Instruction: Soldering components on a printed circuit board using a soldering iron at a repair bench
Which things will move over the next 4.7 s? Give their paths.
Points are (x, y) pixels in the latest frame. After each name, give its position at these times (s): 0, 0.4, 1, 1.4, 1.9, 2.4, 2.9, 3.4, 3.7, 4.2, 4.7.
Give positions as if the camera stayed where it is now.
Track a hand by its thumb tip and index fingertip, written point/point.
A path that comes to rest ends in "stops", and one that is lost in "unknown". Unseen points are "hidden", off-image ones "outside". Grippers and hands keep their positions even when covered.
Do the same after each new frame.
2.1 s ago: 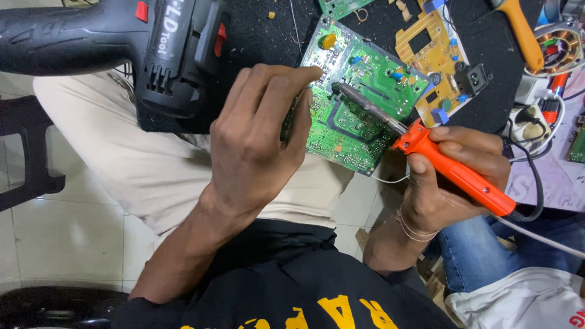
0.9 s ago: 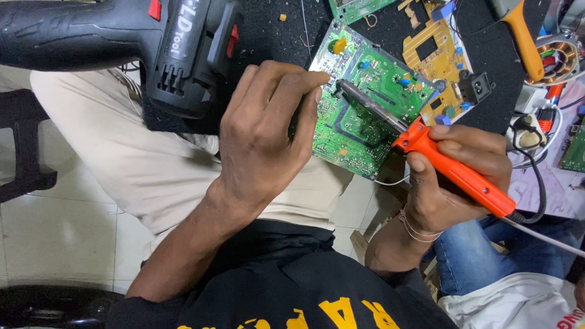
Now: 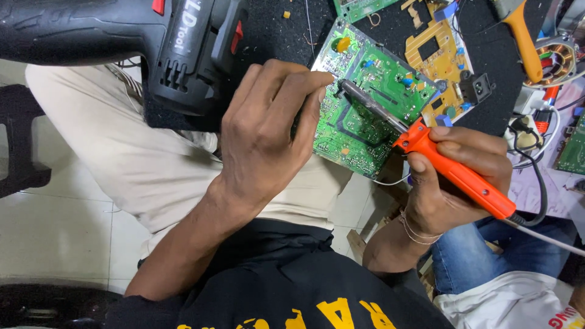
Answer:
orange-handled soldering iron: (429, 150) (432, 151) (430, 150) (428, 152) (431, 151) (445, 158) stops
left hand: (318, 82)/(327, 80) (325, 84)/(333, 80) (339, 83)/(341, 79) (341, 85)/(342, 79) (343, 83)/(341, 79) (349, 83)/(345, 81) (350, 77)/(354, 75) (351, 80)/(355, 77) (348, 82)/(353, 78) (350, 74)/(352, 77) (350, 74)/(350, 83)
right hand: (415, 150)/(451, 150) (419, 151)/(456, 153) (417, 150)/(450, 149) (413, 151)/(447, 150) (417, 148)/(445, 151) (431, 157)/(462, 158) (431, 158)/(461, 158) stops

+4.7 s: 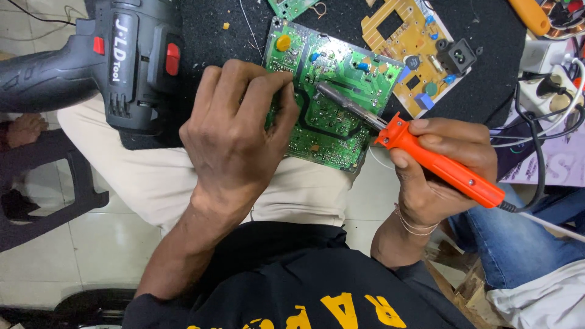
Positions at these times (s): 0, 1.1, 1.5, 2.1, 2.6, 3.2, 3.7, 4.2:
orange-handled soldering iron: (410, 145) (409, 143) (404, 137) (398, 134) (401, 136) (392, 131) (391, 132) (389, 135)
left hand: (283, 72)/(284, 81) (276, 71)/(287, 85) (284, 72)/(284, 81) (284, 70)/(281, 92) (287, 72)/(279, 79) (275, 72)/(276, 89) (265, 77)/(264, 82) (268, 74)/(267, 85)
right hand: (394, 148)/(431, 142) (394, 144)/(424, 140) (390, 137)/(419, 132) (381, 136)/(409, 127) (385, 135)/(412, 128) (373, 133)/(404, 125) (372, 136)/(403, 127) (372, 141)/(405, 134)

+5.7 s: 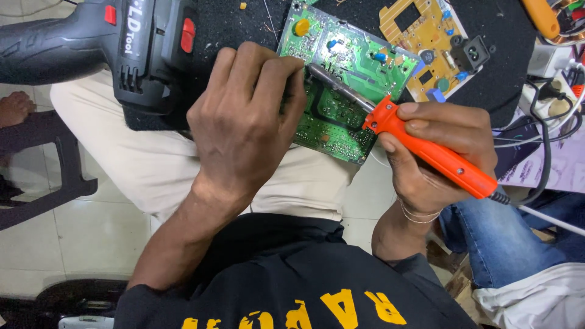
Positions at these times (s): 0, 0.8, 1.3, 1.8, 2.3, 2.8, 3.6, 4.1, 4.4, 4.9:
orange-handled soldering iron: (401, 129) (404, 126) (402, 124) (405, 126) (402, 127) (406, 127) (415, 135) (423, 136) (433, 145) (440, 150)
left hand: (297, 56)/(291, 68) (294, 55)/(289, 71) (295, 56)/(288, 71) (295, 56)/(290, 68) (297, 58)/(291, 70) (296, 55)/(289, 73) (300, 60)/(298, 76) (266, 103)/(269, 103) (258, 112)/(269, 115) (274, 103)/(276, 104)
right hand: (381, 131)/(412, 127) (388, 126)/(417, 120) (388, 120)/(418, 120) (388, 124)/(417, 122) (385, 127)/(416, 125) (388, 126)/(417, 124) (397, 136)/(424, 132) (406, 135)/(434, 131) (416, 144)/(454, 144) (427, 151)/(466, 152)

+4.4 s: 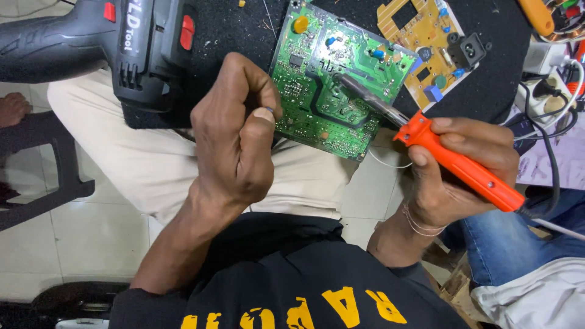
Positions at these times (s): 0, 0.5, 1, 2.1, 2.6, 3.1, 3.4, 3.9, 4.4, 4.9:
orange-handled soldering iron: (431, 143) (439, 147) (416, 146) (395, 167) (426, 168) (462, 170) (443, 174) (394, 167) (385, 168) (383, 171)
left hand: (258, 110)/(269, 114) (274, 101)/(276, 103) (265, 95)/(264, 97) (257, 120)/(256, 115) (272, 125)/(280, 120) (280, 121)/(285, 119) (267, 116)/(268, 109) (252, 114)/(256, 108) (265, 119)/(271, 114) (266, 116)/(269, 114)
right hand: (415, 142)/(452, 141) (426, 149)/(464, 150) (400, 147)/(434, 143) (379, 170)/(416, 169) (416, 172)/(455, 170) (452, 179)/(492, 174) (431, 179)/(473, 178) (377, 173)/(414, 172) (369, 172)/(401, 171) (367, 174)/(397, 172)

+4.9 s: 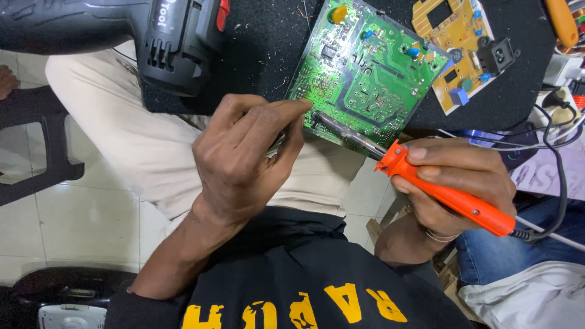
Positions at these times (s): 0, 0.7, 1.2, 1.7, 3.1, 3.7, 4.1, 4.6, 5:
orange-handled soldering iron: (409, 171) (413, 170) (412, 169) (419, 171) (426, 159) stops
left hand: (298, 107)/(305, 105) (300, 105)/(305, 104) (300, 106)/(307, 100) (305, 101)/(316, 106) (321, 88)/(332, 74) (325, 87)/(332, 83) (325, 85)/(328, 83) (324, 82)/(327, 87) (321, 86)/(326, 86)
right hand: (392, 173)/(425, 173) (396, 176)/(428, 171) (395, 175)/(431, 171) (401, 175)/(438, 175) (407, 160)/(447, 161) (407, 161)/(445, 159) (410, 162)/(449, 159) (408, 162)/(446, 158) (409, 162)/(443, 158)

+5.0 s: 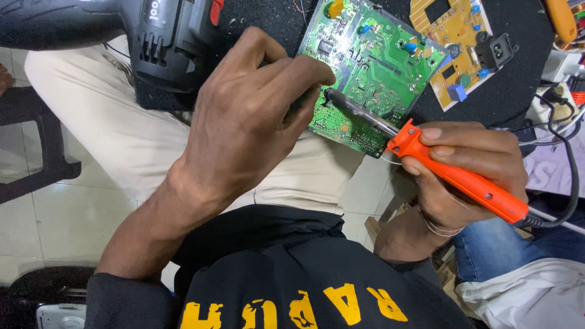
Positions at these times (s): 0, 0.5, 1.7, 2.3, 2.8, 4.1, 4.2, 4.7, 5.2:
orange-handled soldering iron: (421, 154) (419, 154) (422, 153) (424, 157) (420, 157) (430, 151) (431, 151) (434, 155) (437, 156)
left hand: (316, 81)/(322, 81) (315, 80)/(317, 84) (314, 79)/(318, 81) (316, 80)/(322, 84) (315, 79)/(323, 86) (316, 82)/(320, 76) (321, 81)/(319, 70) (304, 78)/(293, 98) (303, 85)/(298, 92)
right hand: (406, 159)/(440, 154) (403, 162)/(441, 157) (408, 159)/(442, 152) (409, 162)/(445, 155) (405, 162)/(442, 156) (414, 151)/(449, 149) (415, 151)/(452, 149) (418, 156)/(454, 153) (421, 156)/(458, 155)

